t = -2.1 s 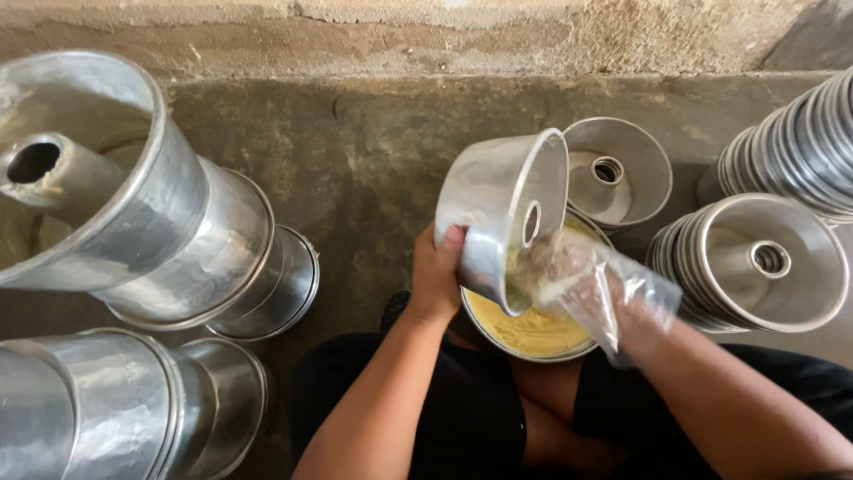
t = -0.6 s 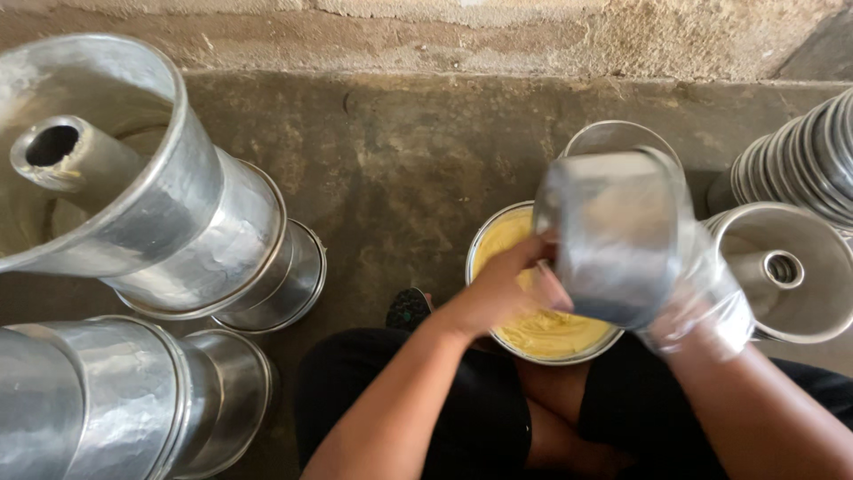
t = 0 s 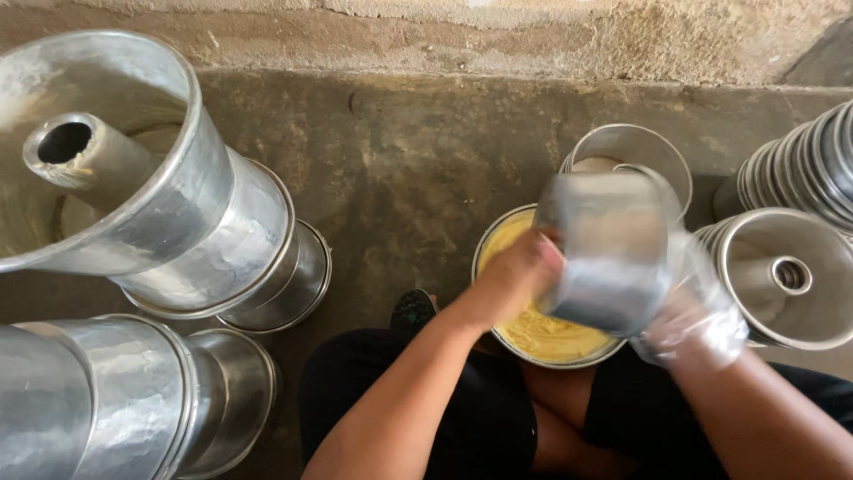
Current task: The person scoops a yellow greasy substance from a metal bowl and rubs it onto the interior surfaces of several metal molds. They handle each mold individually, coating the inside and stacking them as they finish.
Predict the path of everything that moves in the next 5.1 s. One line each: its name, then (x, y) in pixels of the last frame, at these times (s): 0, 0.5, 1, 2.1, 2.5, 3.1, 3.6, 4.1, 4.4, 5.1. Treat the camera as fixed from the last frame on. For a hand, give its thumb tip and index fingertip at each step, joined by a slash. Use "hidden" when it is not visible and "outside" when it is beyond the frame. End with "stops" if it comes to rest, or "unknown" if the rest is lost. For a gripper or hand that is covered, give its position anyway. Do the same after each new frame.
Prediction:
small aluminum tube cake mold: (608, 251) (615, 257) (603, 251) (553, 244) (606, 261) (603, 260) (559, 240) (549, 243) (576, 246) (475, 171)
left hand: (566, 258)/(569, 239) (580, 336)/(578, 272) (590, 331)/(574, 257) (518, 229)/(544, 235) (574, 337)/(565, 262) (563, 333)/(566, 269) (543, 259)/(541, 231) (504, 223)/(532, 225) (549, 276)/(551, 238) (369, 184)/(416, 155)
right hand: (603, 254)/(592, 235) (637, 217)/(599, 205) (600, 269)/(580, 222) (561, 262)/(543, 244) (620, 246)/(593, 216) (617, 218)/(591, 194) (567, 229)/(545, 212) (555, 240)/(531, 228) (595, 208)/(570, 209) (690, 204)/(645, 171)

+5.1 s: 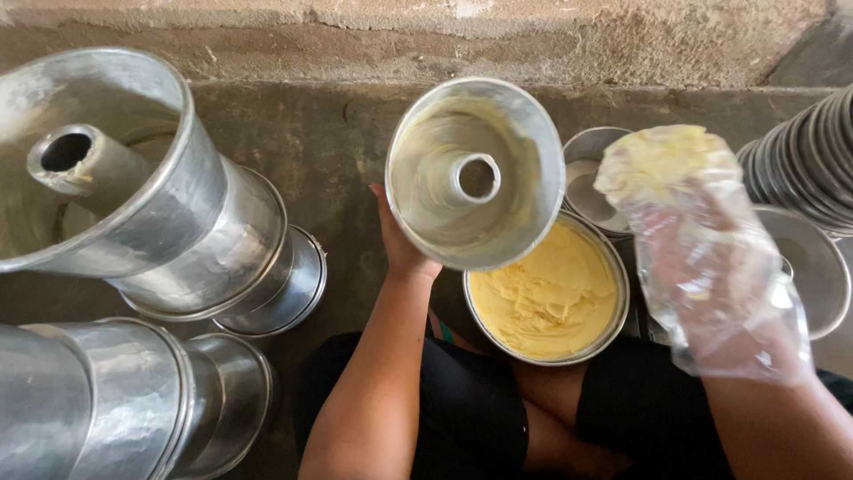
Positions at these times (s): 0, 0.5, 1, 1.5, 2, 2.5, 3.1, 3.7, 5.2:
small aluminum tube cake mold: (475, 175) (421, 173) (372, 178) (337, 181) (329, 180) (334, 185) stops
small aluminum tube cake mold: (602, 177) (602, 177) (602, 177) (602, 177) (602, 177) (602, 177) (625, 192) (633, 181) (547, 170)
left hand: (374, 189)/(418, 161) (361, 213)/(388, 202) (361, 244)/(378, 228) (347, 246)/(362, 225) (338, 249)/(356, 231) (355, 220)/(372, 203) (377, 200)/(404, 185) (420, 187)/(440, 181) (393, 200)/(415, 196)
right hand: (673, 199)/(632, 169) (458, 161)/(436, 145) (371, 160)/(360, 148) (335, 180)/(331, 171) (355, 186)/(349, 175) (582, 164)/(569, 141) (632, 195)/(639, 169) (635, 178)/(642, 150) (602, 194)/(601, 166)

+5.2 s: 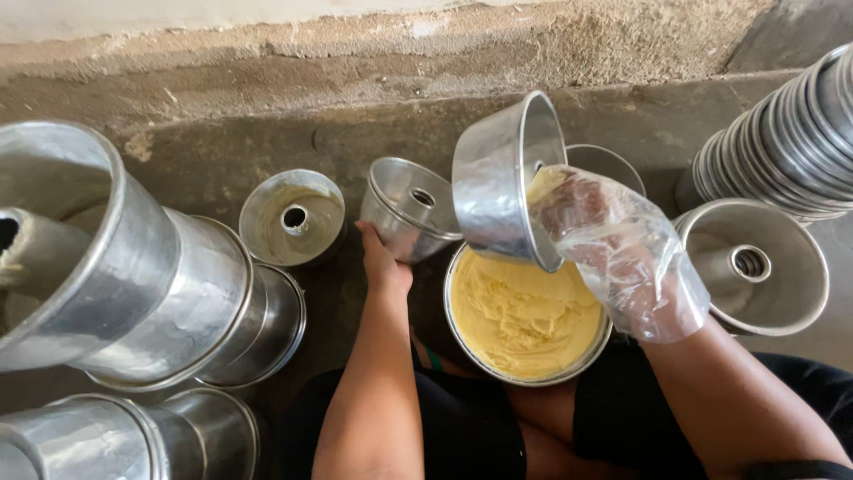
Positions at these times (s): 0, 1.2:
small aluminum tube cake mold: (510, 183) (470, 242)
left hand: (357, 226)/(380, 217) (406, 240)/(432, 231)
right hand: (569, 204)/(565, 174) (528, 276)/(513, 230)

